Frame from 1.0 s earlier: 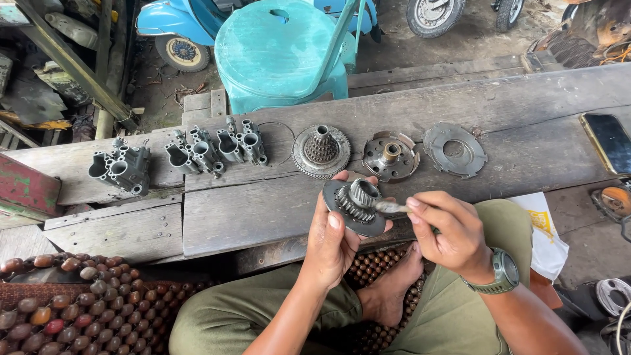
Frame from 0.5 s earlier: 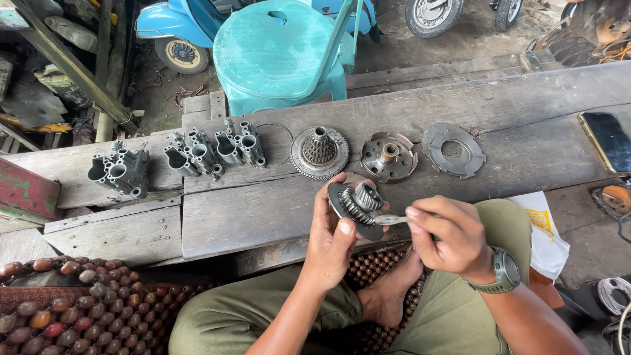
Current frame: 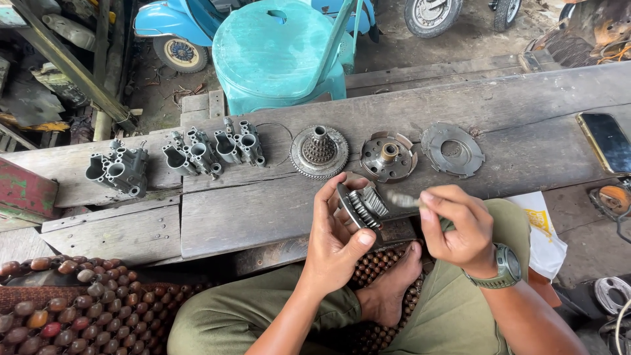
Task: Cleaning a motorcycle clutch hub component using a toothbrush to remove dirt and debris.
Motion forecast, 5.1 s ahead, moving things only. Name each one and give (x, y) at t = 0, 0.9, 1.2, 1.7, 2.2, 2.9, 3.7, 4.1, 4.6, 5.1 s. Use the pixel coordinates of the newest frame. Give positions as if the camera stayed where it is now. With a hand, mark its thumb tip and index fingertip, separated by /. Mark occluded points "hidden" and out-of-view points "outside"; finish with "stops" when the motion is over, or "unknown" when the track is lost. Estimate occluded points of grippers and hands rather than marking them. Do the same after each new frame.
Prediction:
metal clutch hub with gear teeth: (361, 206) (362, 208) (367, 210) (369, 216) (370, 219) (373, 222) (375, 226) (378, 229) (379, 232) (382, 234)
green and white toothbrush: (432, 205) (433, 199) (435, 192) (432, 193) (451, 180) (440, 189) (441, 188) (448, 181) (441, 187) (443, 186)
left hand: (372, 234)/(344, 177) (379, 238)/(347, 175) (379, 241)/(351, 175) (384, 249)/(362, 177) (387, 250)/(362, 180) (390, 251)/(367, 184) (393, 254)/(374, 187) (393, 257)/(378, 192) (393, 259)/(384, 194) (395, 262)/(385, 197)
right hand: (424, 205)/(423, 197) (428, 203)/(427, 192) (429, 197)/(423, 192) (427, 201)/(411, 201) (445, 192)/(434, 186) (433, 204)/(413, 203) (433, 202)/(414, 201) (440, 192)/(426, 189) (433, 201)/(418, 199) (437, 198)/(420, 196)

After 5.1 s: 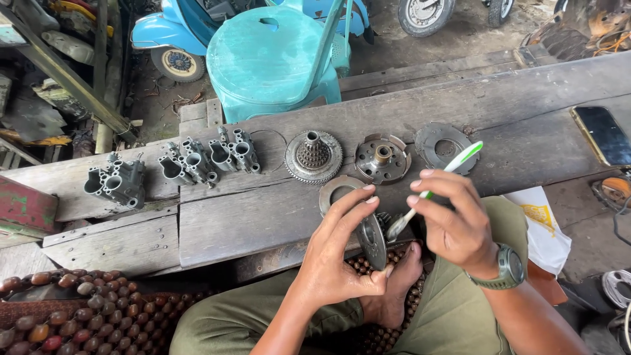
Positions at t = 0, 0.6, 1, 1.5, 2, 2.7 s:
metal clutch hub with gear teeth: (375, 238) (373, 236) (371, 233) (368, 228) (365, 224) (363, 222)
green and white toothbrush: (435, 187) (433, 191) (431, 186) (440, 184) (441, 180) (451, 179)
left hand: (388, 265)/(376, 201) (391, 269)/(375, 198) (386, 265)/(370, 196) (388, 262)/(361, 190) (383, 256)/(355, 189) (376, 244)/(347, 184)
right hand: (429, 200)/(412, 198) (427, 205)/(414, 202) (426, 199)/(412, 195) (434, 193)/(424, 192) (432, 191)/(419, 189) (443, 189)/(427, 188)

